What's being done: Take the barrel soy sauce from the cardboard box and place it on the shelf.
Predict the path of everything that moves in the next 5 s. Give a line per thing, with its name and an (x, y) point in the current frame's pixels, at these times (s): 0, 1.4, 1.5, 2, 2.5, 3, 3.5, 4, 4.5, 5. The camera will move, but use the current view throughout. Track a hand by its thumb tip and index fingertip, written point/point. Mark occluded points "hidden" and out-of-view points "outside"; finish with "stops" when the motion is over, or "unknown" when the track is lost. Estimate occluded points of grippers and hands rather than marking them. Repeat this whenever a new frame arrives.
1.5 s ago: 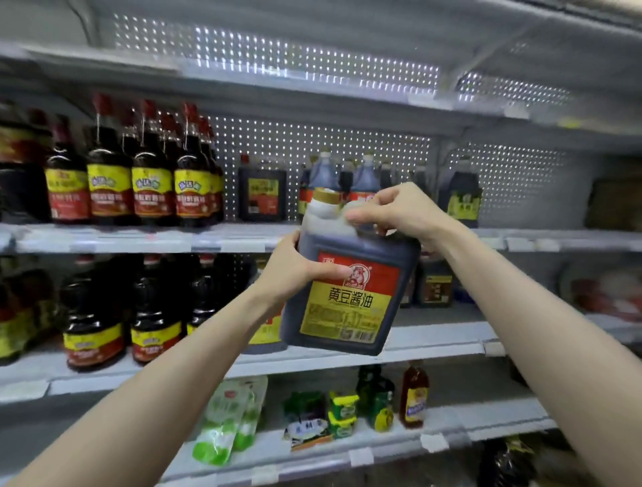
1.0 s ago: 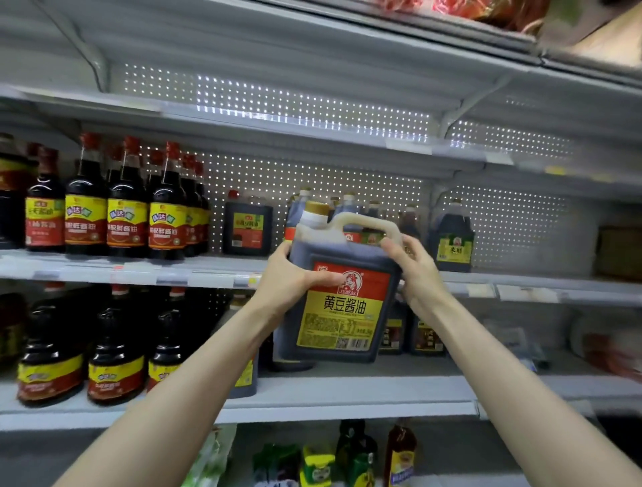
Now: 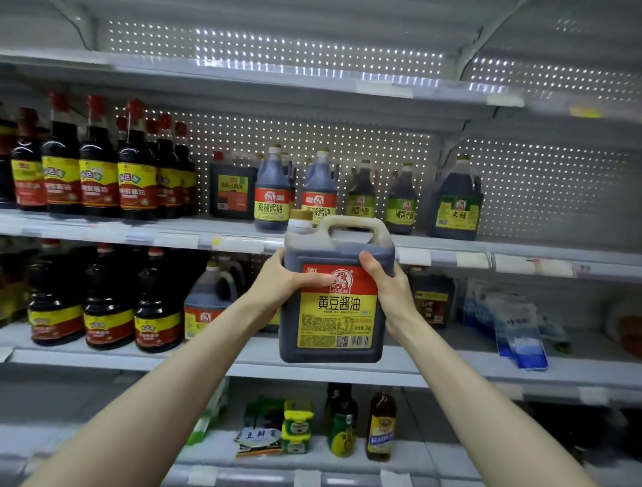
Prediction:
rectangular soy sauce jug with gold cap: (334, 293) (334, 328) (336, 324) (337, 313) (337, 315) (337, 316) (336, 313) (333, 307) stops
left hand: (335, 282)/(317, 255) (332, 324)/(317, 306) (336, 321)/(320, 303) (333, 311)/(321, 297) (328, 320)/(316, 310) (323, 336)/(315, 319) (321, 333)/(313, 317) (318, 327)/(309, 306) stops
right hand: (360, 257)/(361, 251) (345, 306)/(348, 304) (346, 305)/(352, 303) (346, 297)/(352, 293) (345, 314)/(350, 309) (346, 329)/(350, 325) (345, 326)/(349, 318) (342, 320)/(349, 310) (339, 318)/(349, 309) (341, 318)/(349, 314)

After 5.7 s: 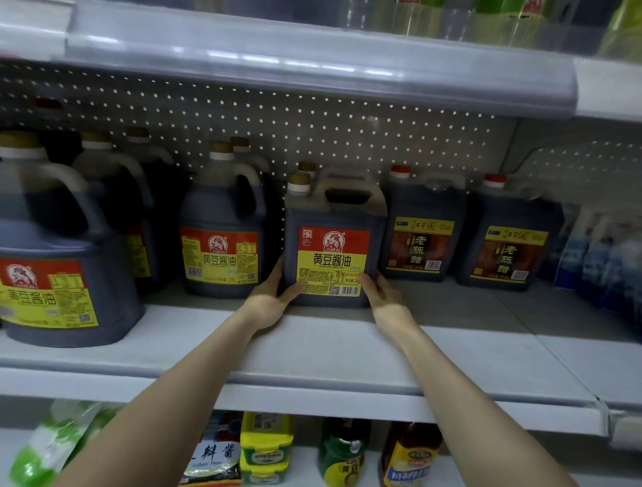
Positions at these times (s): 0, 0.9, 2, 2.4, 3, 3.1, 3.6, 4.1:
left hand: (303, 278)/(286, 250) (304, 278)/(285, 249) (313, 282)/(291, 259) (297, 452)/(275, 397) outside outside outside outside
right hand: (362, 272)/(371, 266) (363, 270)/(371, 264) (367, 279)/(380, 266) (371, 416)/(377, 387) outside outside outside outside

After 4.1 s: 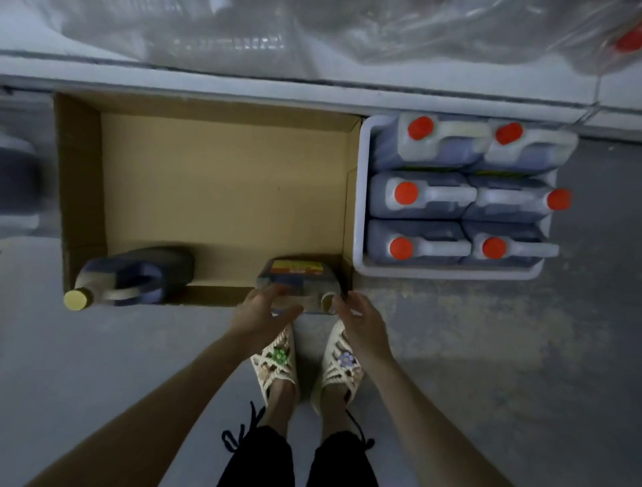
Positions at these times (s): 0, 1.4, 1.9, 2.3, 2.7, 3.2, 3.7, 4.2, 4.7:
left hand: (298, 304)/(292, 291) (248, 282)/(252, 280) (315, 379)/(240, 176) unknown
right hand: (335, 295)/(339, 291) (304, 274)/(295, 277) unknown

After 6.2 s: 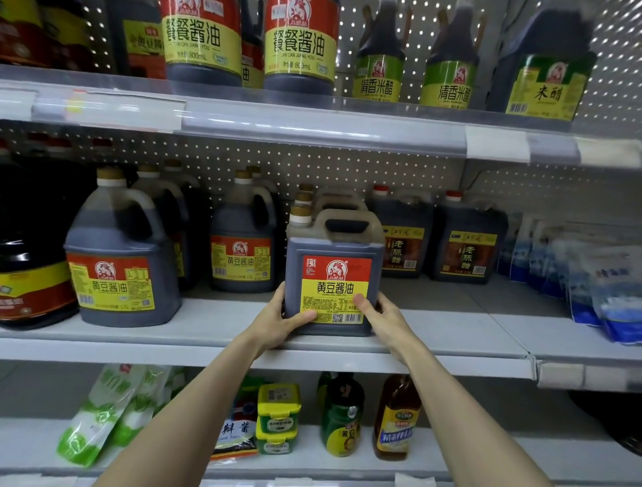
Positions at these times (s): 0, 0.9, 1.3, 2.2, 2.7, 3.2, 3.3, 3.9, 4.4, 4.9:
left hand: (316, 310)/(303, 281) (311, 309)/(305, 284) (311, 310)/(304, 285) (309, 311)/(298, 286) (306, 270)/(274, 242) (142, 267)/(140, 223) (85, 284)/(94, 239) outside outside outside
right hand: (352, 291)/(354, 285) (353, 293)/(354, 288) (354, 294)/(355, 288) (351, 296)/(353, 291) (374, 264)/(391, 250) (227, 253)/(265, 236) (168, 269)/(218, 251) outside/(85, 485) outside outside

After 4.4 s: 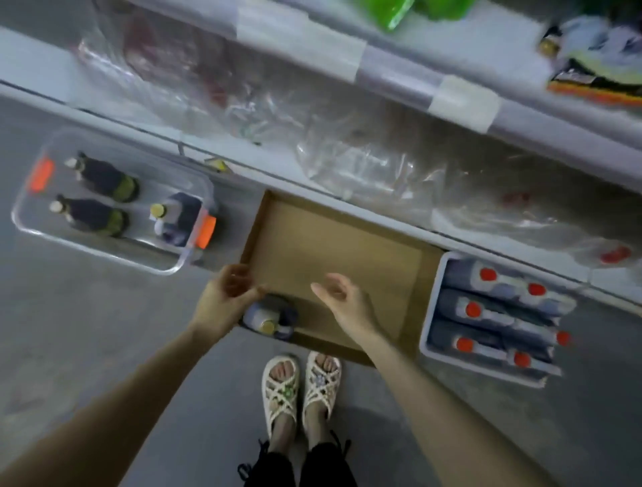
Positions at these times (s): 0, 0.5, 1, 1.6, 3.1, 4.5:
rounded soy sauce jug with side handle: (271, 316) (271, 316) (271, 315) (370, 316) hidden hidden
left hand: (266, 290)/(252, 270) (254, 324)/(243, 316) (250, 320)/(241, 314) (355, 340)/(326, 291) unknown
right hand: (313, 285)/(322, 276) (272, 326)/(277, 327) (268, 311)/(272, 328) (389, 284)/(394, 329) unknown

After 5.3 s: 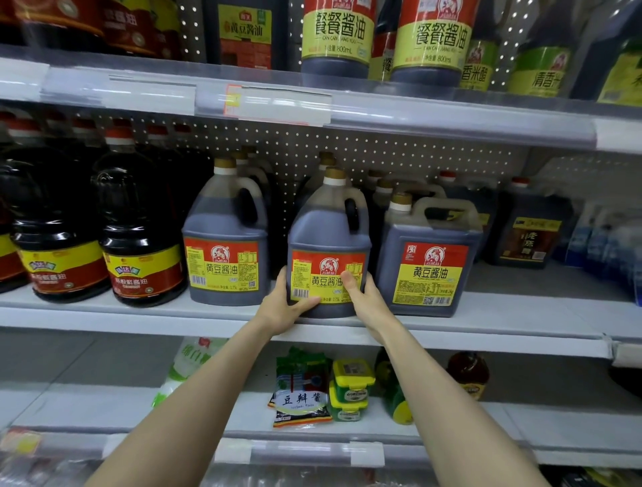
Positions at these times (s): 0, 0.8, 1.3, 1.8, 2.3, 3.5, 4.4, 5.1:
left hand: (317, 295)/(294, 267) (313, 297)/(294, 265) (314, 296)/(291, 265) (313, 296)/(290, 265) (313, 295)/(293, 266) (323, 196)/(297, 165) outside/(633, 112) (535, 421)/(497, 401)
right hand: (342, 266)/(350, 263) (341, 268)/(349, 265) (340, 267)/(348, 265) (340, 267)/(348, 265) (339, 267)/(348, 265) (388, 190)/(403, 179) outside (555, 418)/(544, 406)

